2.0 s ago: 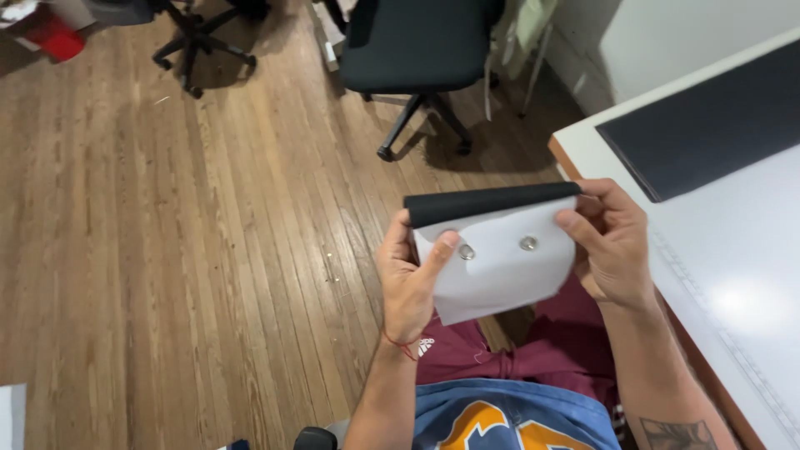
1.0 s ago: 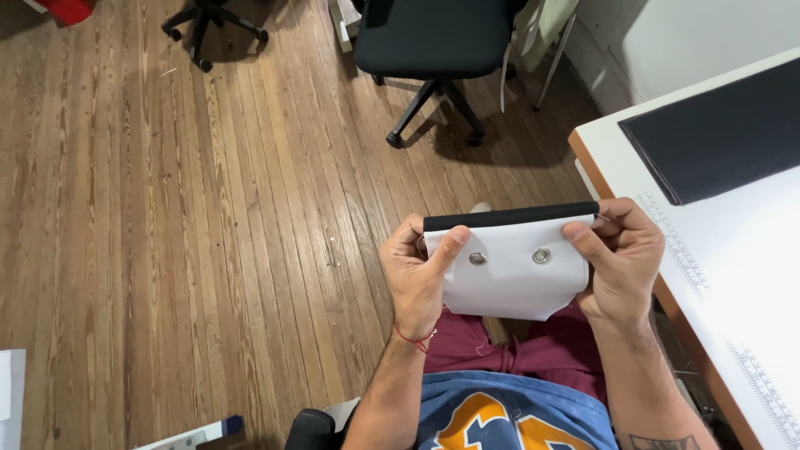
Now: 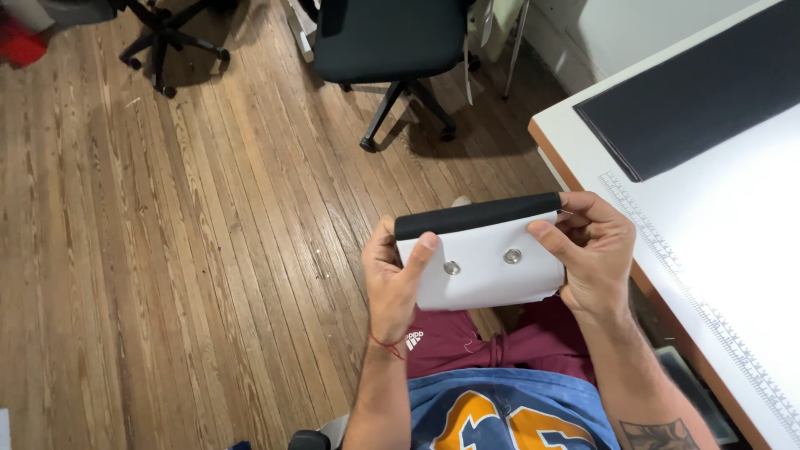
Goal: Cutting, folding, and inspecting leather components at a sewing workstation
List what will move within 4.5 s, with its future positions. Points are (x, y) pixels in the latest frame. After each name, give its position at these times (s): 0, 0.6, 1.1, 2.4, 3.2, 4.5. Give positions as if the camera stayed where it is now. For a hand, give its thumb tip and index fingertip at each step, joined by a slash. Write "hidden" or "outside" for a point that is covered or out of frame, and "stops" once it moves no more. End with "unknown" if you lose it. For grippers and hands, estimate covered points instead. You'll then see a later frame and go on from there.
black and white leather piece with two eyelets: (481, 252) (557, 253) (579, 287) (601, 248) (605, 251) (631, 235)
left hand: (432, 230)/(414, 245) (565, 234)/(558, 216) (543, 226)/(560, 217) (622, 196)/(616, 176) (619, 206)/(621, 181) (629, 205)/(628, 178)
right hand: (530, 222)/(549, 205) (587, 327)/(599, 231) (631, 270)/(627, 265) (596, 293)/(595, 309) (605, 297)/(582, 302) (627, 304)/(656, 280)

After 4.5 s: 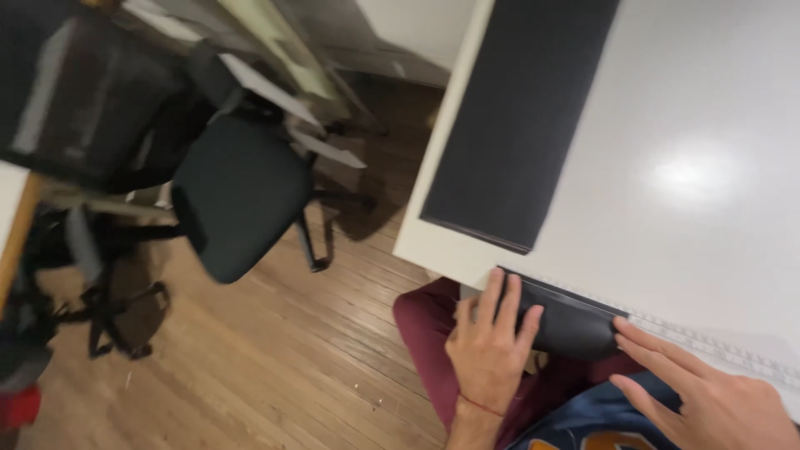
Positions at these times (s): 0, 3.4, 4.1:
black and white leather piece with two eyelets: (565, 318) outside outside
left hand: (537, 305)/(514, 278) outside outside
right hand: (620, 381)/(626, 333) outside/(666, 434) outside

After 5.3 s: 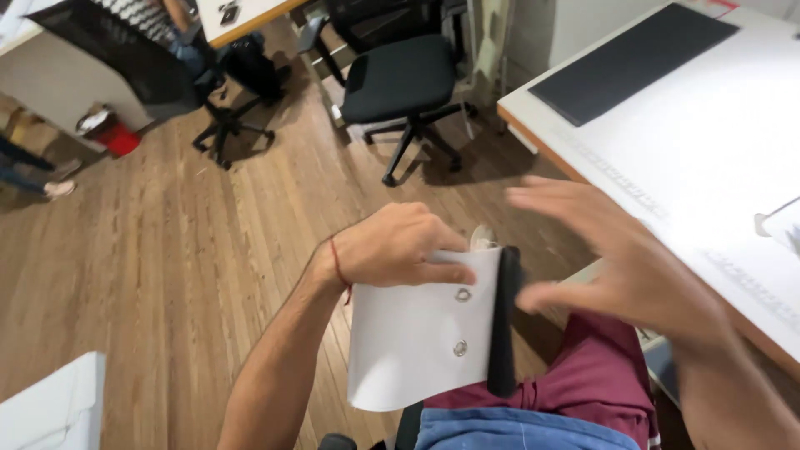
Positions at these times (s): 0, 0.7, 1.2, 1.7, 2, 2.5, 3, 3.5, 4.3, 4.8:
black and white leather piece with two eyelets: (435, 325) (333, 342) (371, 288) (365, 233) (387, 227) (384, 221) (410, 214) (422, 280) (611, 293) (621, 260)
left hand: (475, 275)/(437, 265) (359, 332)/(313, 291) (239, 242)/(246, 261) (317, 253)/(303, 228) (316, 228)/(315, 234) (306, 210)/(317, 225) (357, 222)/(354, 228) (456, 237)/(461, 219) (542, 268)/(559, 244) (597, 239)/(573, 233)
right hand: (530, 315)/(511, 235) (430, 199)/(393, 193) (387, 231)/(383, 211) (391, 228)/(399, 197) (411, 216)/(429, 180) (404, 202)/(423, 168) (428, 206)/(445, 172) (484, 253)/(471, 192) (660, 233)/(675, 228) (695, 235)/(710, 252)

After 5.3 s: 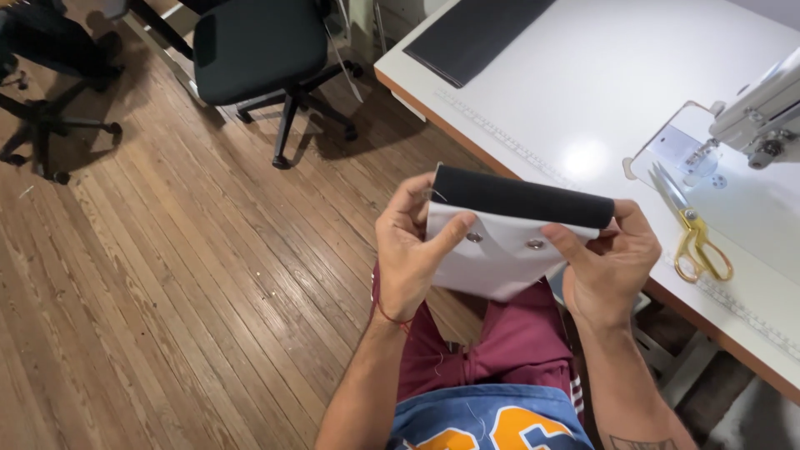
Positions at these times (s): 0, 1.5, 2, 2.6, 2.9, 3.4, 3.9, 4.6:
black and white leather piece with two eyelets: (512, 231) (489, 208) (478, 228) (464, 237) (444, 223) (448, 221) (470, 224) (501, 199)
gold-handled scissors: (690, 222) (690, 222) (690, 222) (690, 222) (690, 222) (690, 222) (769, 247) outside
left hand: (471, 218)/(445, 180) (398, 169)/(401, 176) (426, 211)/(423, 196) (403, 207)/(389, 208) (390, 190)/(376, 195) (393, 208)/(379, 211) (407, 204)/(394, 205) (437, 184)/(421, 177)
right hand: (548, 229)/(587, 215) (524, 207)/(549, 145) (519, 230)/(543, 174) (537, 225)/(540, 204) (536, 231)/(534, 223) (588, 217)/(599, 196) (759, 276)/(763, 251) (762, 303)/(768, 289)

